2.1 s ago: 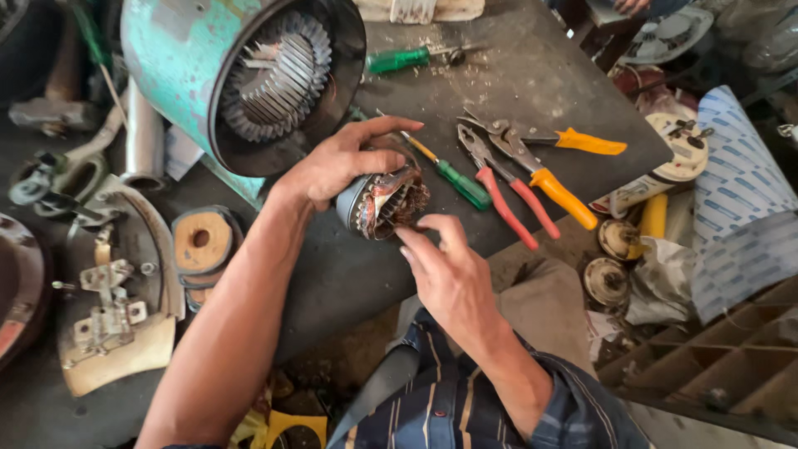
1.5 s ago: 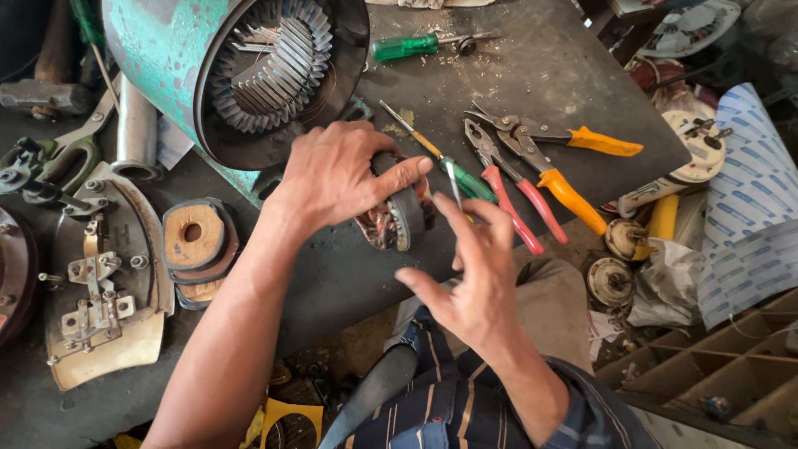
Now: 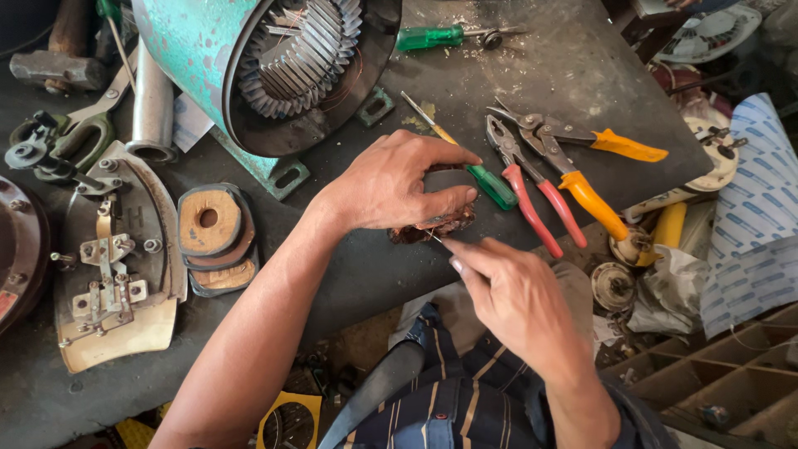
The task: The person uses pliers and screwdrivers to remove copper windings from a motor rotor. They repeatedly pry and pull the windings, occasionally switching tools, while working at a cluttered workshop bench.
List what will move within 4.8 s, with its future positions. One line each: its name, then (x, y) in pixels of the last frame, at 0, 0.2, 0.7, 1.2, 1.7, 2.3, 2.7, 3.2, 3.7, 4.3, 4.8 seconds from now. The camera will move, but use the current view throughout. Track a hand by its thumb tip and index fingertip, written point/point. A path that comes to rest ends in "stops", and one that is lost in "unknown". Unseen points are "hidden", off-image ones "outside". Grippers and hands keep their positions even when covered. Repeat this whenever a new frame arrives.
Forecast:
small motor rotor with copper windings: (430, 210) (431, 212) (431, 211) (430, 206) (430, 207) (431, 206) (427, 201) (428, 201) (422, 207) (410, 195) (394, 209)
small yellow-handled screwdriver: (451, 251) (457, 251) (444, 243) (443, 243) (444, 240) (442, 241) (436, 233) (436, 239) (526, 221) (449, 247) (460, 272)
left hand: (468, 197)/(473, 163) (468, 197)/(474, 166) (469, 185)/(472, 159) (466, 177)/(467, 153) (466, 177)/(463, 151) (469, 183)/(464, 154) (462, 165)/(455, 142) (469, 168)/(461, 141) (466, 203)/(486, 123) (429, 185)/(438, 123) (432, 176)/(443, 152)
right hand: (459, 265)/(448, 241) (464, 257)/(449, 234) (451, 258)/(443, 237) (452, 263)/(443, 239) (456, 260)/(443, 234) (453, 261)/(445, 238) (443, 250)/(436, 232) (444, 269)/(433, 242) (493, 222)/(505, 174) (425, 259)/(437, 223) (452, 280)/(447, 253)

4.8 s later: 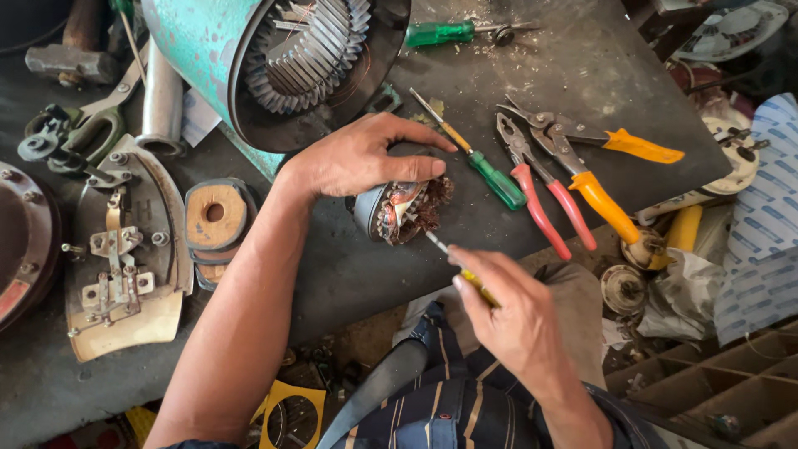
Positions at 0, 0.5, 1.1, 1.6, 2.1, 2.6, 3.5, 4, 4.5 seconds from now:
small motor rotor with copper windings: (399, 207) (402, 208) (400, 203) (396, 199) (398, 198) (400, 202) (417, 222) (415, 217) (408, 202)
small yellow-handled screwdriver: (464, 272) (440, 240) (446, 249) (474, 232) (411, 238) (521, 221) (455, 256) (456, 241) (457, 248)
left hand: (438, 174)/(450, 150) (444, 178)/(455, 155) (433, 158)/(448, 148) (426, 156)/(446, 147) (431, 159)/(454, 146) (429, 164)/(452, 145) (454, 189)/(458, 167) (450, 179)/(455, 156) (419, 152)/(433, 136)
right hand: (457, 280)/(452, 252) (450, 266)/(442, 237) (438, 254)/(439, 230) (459, 232)/(468, 210) (406, 221)/(415, 210) (504, 209)/(508, 196) (465, 279)/(453, 251) (462, 258)/(459, 253) (450, 267)/(440, 228)

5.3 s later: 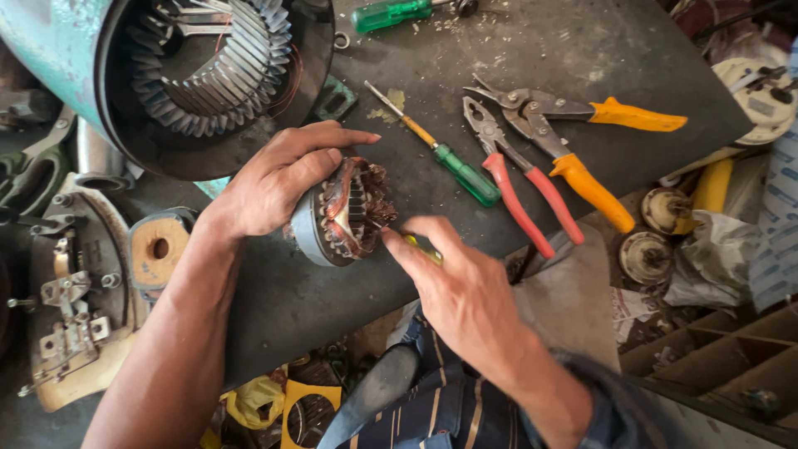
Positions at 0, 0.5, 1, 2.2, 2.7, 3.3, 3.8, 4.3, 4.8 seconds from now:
small motor rotor with copper windings: (342, 212) (332, 209) (325, 223) (333, 212) (331, 208) (329, 209) (328, 220) (329, 237) (330, 236)
small yellow-handled screwdriver: (415, 243) (406, 229) hidden (395, 242) (435, 221) (493, 190) (413, 103) stops
red-handled pliers: (515, 172) (515, 172) (515, 172) (515, 172) (515, 172) (515, 172) (515, 172) (506, 171) (510, 314)
left hand: (331, 157)/(370, 140) (328, 154)/(369, 136) (335, 162)/(367, 140) (332, 160)/(366, 135) (329, 159)/(368, 133) (330, 160)/(367, 134) (344, 183)/(381, 143) (352, 198)/(381, 155) (341, 177)/(381, 175)
right hand: (414, 265)/(388, 236) (381, 236)/(388, 215) (347, 223)/(353, 200) (395, 268)/(391, 253) (378, 249)/(378, 238) (507, 173)/(506, 165) (478, 159)/(481, 113) (512, 215)/(521, 188) (504, 396)/(513, 381)

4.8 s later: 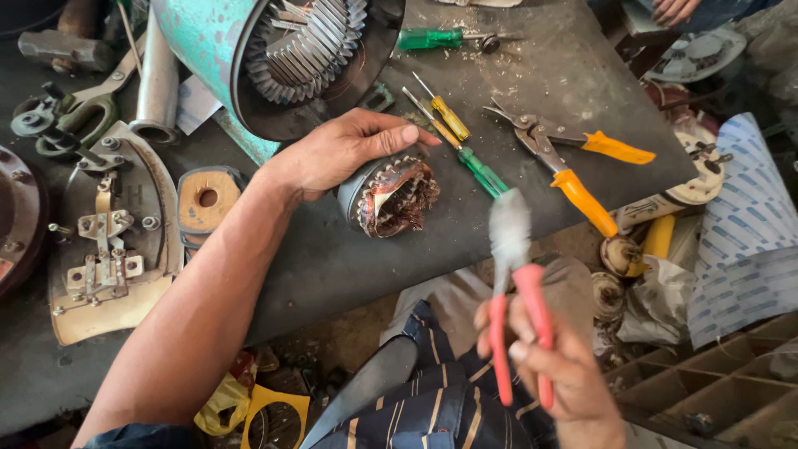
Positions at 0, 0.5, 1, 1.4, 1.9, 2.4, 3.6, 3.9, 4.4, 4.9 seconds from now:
small motor rotor with copper windings: (388, 195) (394, 211) (401, 212) (400, 211) (403, 211) (403, 210) (398, 206) (400, 208) (401, 210) (394, 204)
red-handled pliers: (517, 293) (478, 277) (470, 272) (467, 267) (469, 270) (468, 275) (468, 263) (469, 262) (489, 288) (463, 266)
left hand: (415, 140)/(435, 151) (435, 185)/(453, 164) (444, 186)/(458, 166) (434, 184)/(459, 143) (437, 186)/(460, 133) (438, 184)/(459, 133) (426, 172)/(445, 114) (433, 177)/(453, 118) (434, 185)/(457, 128) (419, 169)/(448, 112)
right hand: (518, 352)/(527, 338) (508, 326)/(494, 276) (480, 302)/(484, 270) (488, 307)/(475, 288) (493, 317)/(466, 283) (491, 308)/(481, 284) (468, 295)/(464, 281) (456, 298)/(448, 294) (479, 300)/(486, 281) (447, 297)/(429, 279)

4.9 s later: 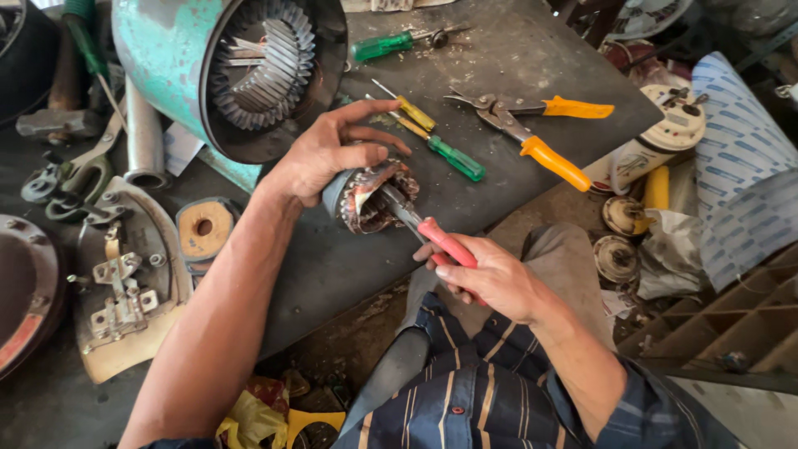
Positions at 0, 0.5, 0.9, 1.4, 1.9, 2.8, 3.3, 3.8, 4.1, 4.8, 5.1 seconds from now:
small motor rotor with copper windings: (369, 196) (372, 196) (371, 191) (375, 188) (373, 184) (379, 192) (382, 190) (379, 182) (377, 182) (372, 176) (371, 171)
small yellow-handled screwdriver: (409, 109) (409, 109) (409, 109) (409, 109) (396, 117) (444, 232) (428, 220) (425, 229) (428, 230) (427, 214) (414, 203)
red-handled pliers: (431, 231) (476, 246) (522, 147) (483, 114) stops
left hand: (383, 158)/(400, 104) (389, 161)/(404, 116) (386, 145)/(398, 124) (386, 142)/(396, 124) (380, 146)/(396, 131) (390, 162)/(406, 137) (394, 161)/(408, 137) (385, 147)/(393, 129) (378, 142)/(389, 130) (369, 133)/(385, 131) (367, 131)/(389, 128)
right hand: (436, 272)/(419, 260) (497, 283)/(498, 256) (529, 186)/(541, 159) (420, 127)/(411, 105) (403, 132)/(406, 105) (435, 234)/(434, 212) (435, 229)/(429, 206) (431, 252)/(413, 208) (436, 250)/(417, 207) (440, 223)/(414, 191) (421, 209)/(414, 191)

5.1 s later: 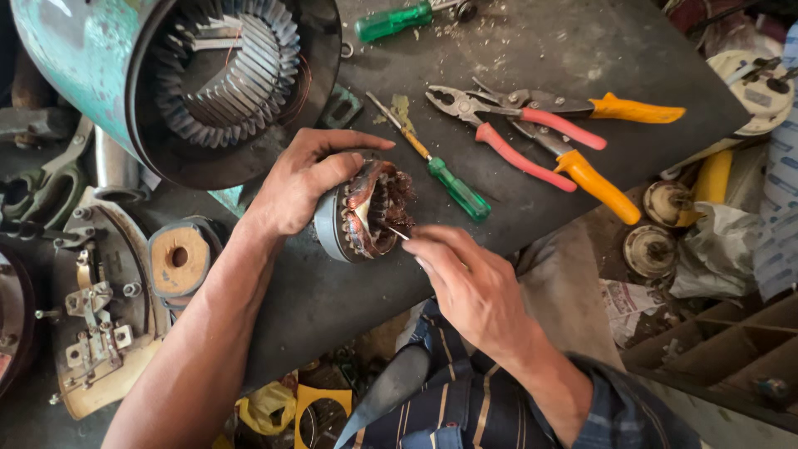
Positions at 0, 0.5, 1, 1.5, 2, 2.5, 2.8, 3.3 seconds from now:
small yellow-handled screwdriver: (414, 243) (402, 208) (437, 250) (410, 267) (410, 250) (407, 230) (421, 235) (394, 195)
left hand: (355, 165)/(387, 153) (361, 181)/(387, 148) (353, 173)/(382, 149) (354, 168)/(382, 151) (354, 165)/(378, 151) stops
right hand: (420, 261)/(410, 244) (385, 226)/(392, 204) (439, 267)/(443, 252) (410, 310)/(402, 292) (415, 297)/(406, 285) (421, 260)/(413, 262) (412, 245)/(424, 225) (390, 216)/(394, 185)

